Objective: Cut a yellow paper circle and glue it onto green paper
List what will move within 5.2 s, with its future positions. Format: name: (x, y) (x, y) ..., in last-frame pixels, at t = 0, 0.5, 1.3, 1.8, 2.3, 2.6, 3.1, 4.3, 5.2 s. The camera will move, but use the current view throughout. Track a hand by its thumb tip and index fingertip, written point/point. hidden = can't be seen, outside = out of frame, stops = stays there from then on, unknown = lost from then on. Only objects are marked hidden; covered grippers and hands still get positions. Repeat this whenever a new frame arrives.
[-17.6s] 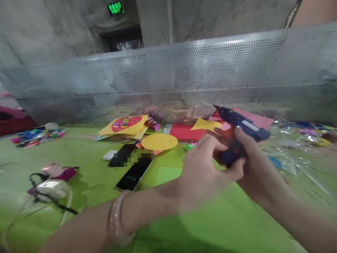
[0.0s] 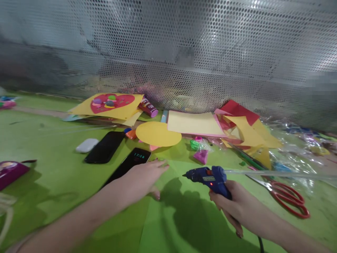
blue hot glue gun: (211, 178) (208, 178) hidden hidden (225, 200) (220, 185) (225, 188) (220, 178) (219, 176)
long clear glue stick: (276, 174) (270, 175) hidden hidden (287, 192) (283, 170) (317, 166) (303, 116) (293, 163)
left hand: (156, 196)/(169, 166) (155, 202)/(168, 165) (156, 202)/(168, 166) (154, 200)/(168, 166) (156, 200)/(169, 167) (203, 158)/(201, 146) (286, 178)/(275, 168) (256, 158)/(254, 160) (198, 136)/(195, 148)

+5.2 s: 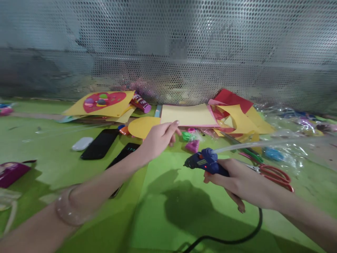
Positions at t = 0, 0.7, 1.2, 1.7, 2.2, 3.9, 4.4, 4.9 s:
blue hot glue gun: (205, 162) (211, 167) (237, 203) (229, 189) (221, 176) hidden hidden hidden
long clear glue stick: (271, 143) (276, 148) (308, 216) (295, 192) (284, 170) hidden hidden hidden
left hand: (181, 125)/(182, 137) (174, 146)/(167, 154) stops
right hand: (209, 175)/(209, 179) (213, 180)/(218, 186) (237, 222)/(238, 219) unknown

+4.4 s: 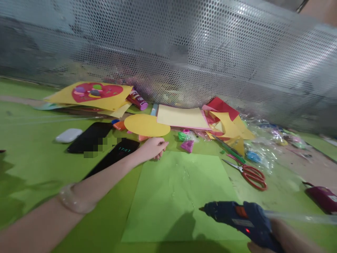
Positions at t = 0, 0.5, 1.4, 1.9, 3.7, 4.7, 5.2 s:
blue hot glue gun: hidden hidden (230, 185) (244, 200) (188, 180) hidden hidden
yellow paper circle: (147, 125) (147, 125) (147, 125) (147, 125) (174, 131) (157, 107) (150, 112)
long clear glue stick: hidden hidden (302, 184) (324, 213) (255, 171) hidden hidden
left hand: (169, 144)/(164, 151) (170, 144)/(164, 151) (170, 144)/(164, 151) (169, 147)/(165, 149) (183, 144)/(193, 146) (143, 95)/(139, 91) unknown

